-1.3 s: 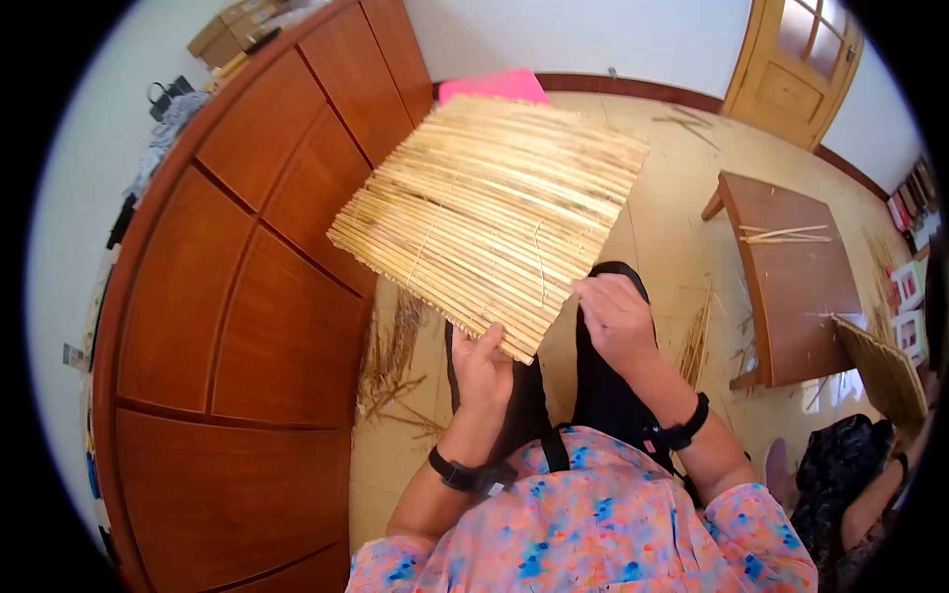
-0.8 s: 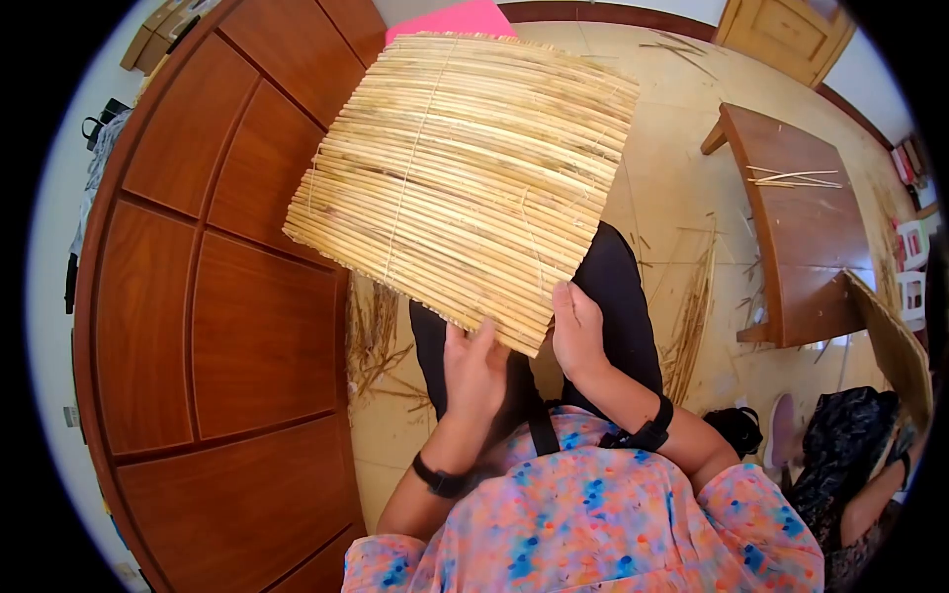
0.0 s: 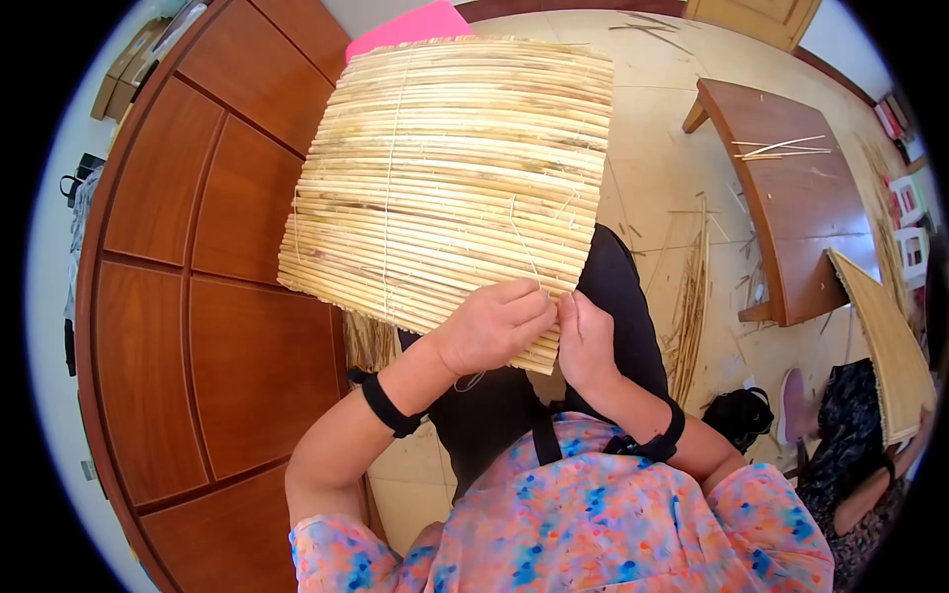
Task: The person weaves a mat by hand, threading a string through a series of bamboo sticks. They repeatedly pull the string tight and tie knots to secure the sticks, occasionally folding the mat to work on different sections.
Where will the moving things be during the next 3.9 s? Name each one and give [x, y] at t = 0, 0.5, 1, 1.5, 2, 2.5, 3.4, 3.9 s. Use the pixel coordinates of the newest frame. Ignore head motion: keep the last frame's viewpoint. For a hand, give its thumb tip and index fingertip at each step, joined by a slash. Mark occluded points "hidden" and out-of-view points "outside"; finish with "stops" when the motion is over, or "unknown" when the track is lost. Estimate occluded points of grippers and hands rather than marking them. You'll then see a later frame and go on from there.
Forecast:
woven bamboo stick mat: [452, 190] [457, 191] [469, 186] [461, 197] [467, 193] [477, 186] [480, 175] [488, 152]
left hand: [529, 330]/[551, 313] [538, 331]/[559, 311] [551, 325]/[561, 312] [545, 295]/[533, 299] [584, 307]/[569, 307] [575, 308]/[554, 299] [562, 259]/[551, 261] [565, 305]/[550, 317]
right hand: [564, 293]/[561, 313] [569, 293]/[570, 315] [575, 294]/[576, 314] [596, 272]/[589, 298] [594, 272]/[589, 295] [597, 270]/[593, 294] [597, 265]/[588, 287] [571, 280]/[577, 295]

